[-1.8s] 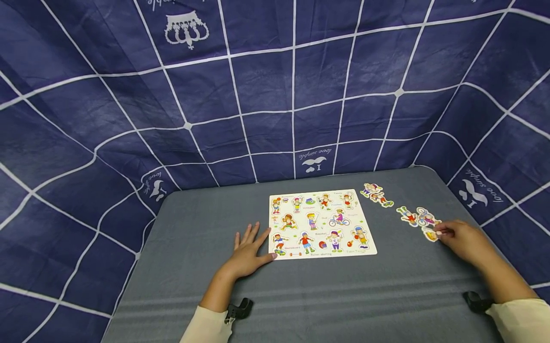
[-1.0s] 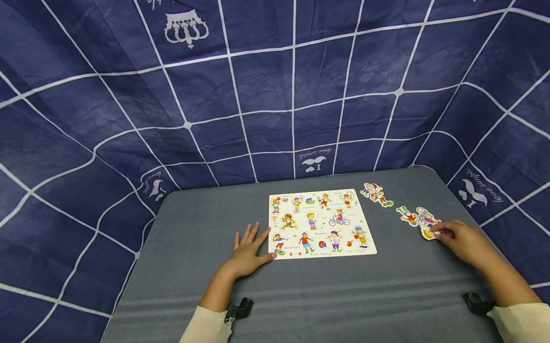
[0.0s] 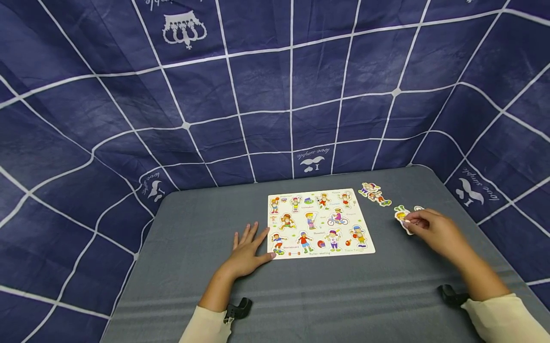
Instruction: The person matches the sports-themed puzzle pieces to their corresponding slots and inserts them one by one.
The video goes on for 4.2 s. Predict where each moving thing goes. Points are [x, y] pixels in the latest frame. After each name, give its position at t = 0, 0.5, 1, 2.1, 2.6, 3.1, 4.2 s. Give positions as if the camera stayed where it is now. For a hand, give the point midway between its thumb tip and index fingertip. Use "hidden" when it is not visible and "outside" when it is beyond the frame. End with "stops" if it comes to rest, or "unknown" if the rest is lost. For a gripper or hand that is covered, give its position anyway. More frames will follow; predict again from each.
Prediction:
blonde jump-rope girl puzzle piece: [406, 222] [389, 220] [375, 218] [333, 219] [318, 222] [311, 221] [311, 221]
right hand: [408, 225] [390, 223] [375, 222] [333, 220] [315, 222] [307, 221] [308, 221]

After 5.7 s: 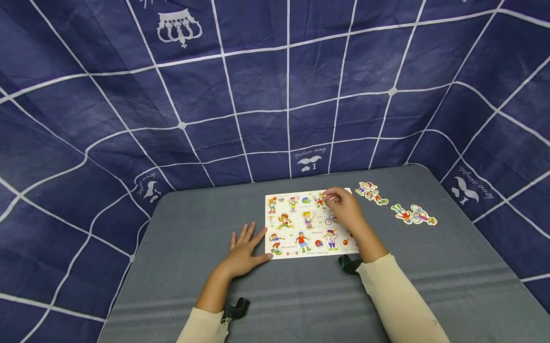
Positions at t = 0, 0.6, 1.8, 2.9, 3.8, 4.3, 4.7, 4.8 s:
right hand: [323, 197] [344, 193] [378, 194] [376, 196] [376, 197] [375, 195] stops

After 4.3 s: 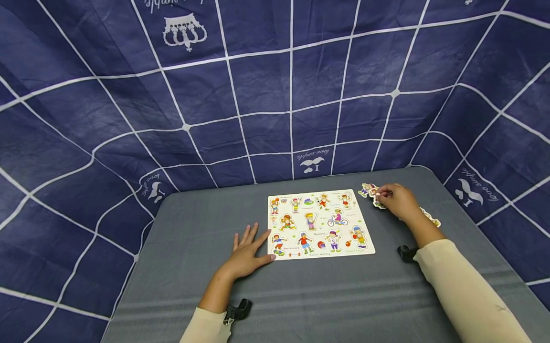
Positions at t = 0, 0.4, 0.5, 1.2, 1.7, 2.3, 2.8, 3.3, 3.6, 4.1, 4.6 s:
skateboarder puzzle piece with green board: [378, 197] [376, 197] [375, 197] [358, 200] [343, 204] [326, 212] [308, 220] [295, 228] [289, 233] [280, 243] [278, 244]
right hand: [378, 197] [376, 196] [375, 196] [356, 198] [341, 203] [321, 209] [304, 217] [291, 226] [284, 231] [275, 241] [273, 244]

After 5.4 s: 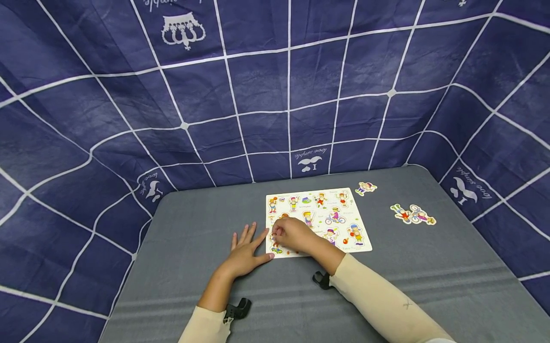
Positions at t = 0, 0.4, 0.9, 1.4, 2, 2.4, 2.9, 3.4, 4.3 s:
right hand: [270, 239] [272, 227] [284, 217] [301, 209] [325, 203] [346, 202] [367, 202] [386, 202] [404, 211]

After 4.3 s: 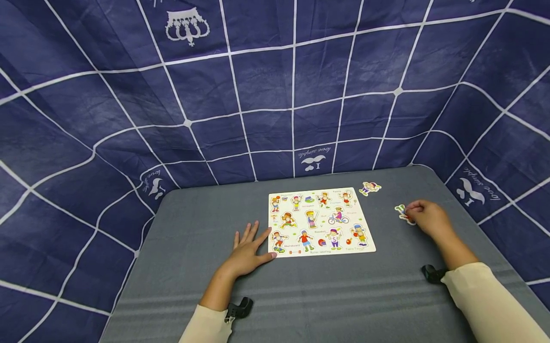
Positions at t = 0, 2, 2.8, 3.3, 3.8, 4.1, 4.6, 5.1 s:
red-shirted roller skater puzzle piece: [406, 213] [401, 204] [386, 202] [367, 206] [351, 213] [343, 219] [329, 229] [315, 236]
right hand: [409, 212] [403, 203] [389, 202] [369, 208] [352, 216] [343, 221] [329, 232] [314, 239]

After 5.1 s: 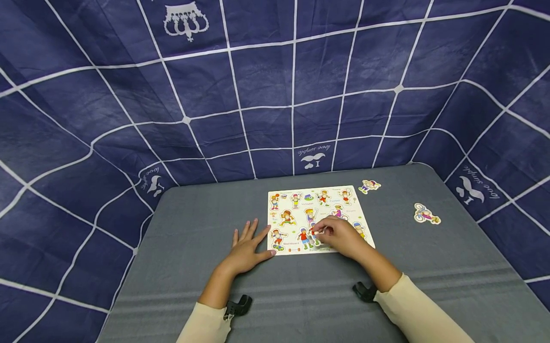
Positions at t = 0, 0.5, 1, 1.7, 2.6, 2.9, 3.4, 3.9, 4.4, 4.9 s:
right hand: [313, 238] [304, 241] [302, 241] [302, 241] [309, 219] [317, 209] [334, 198] [350, 194] [360, 193] [365, 187]

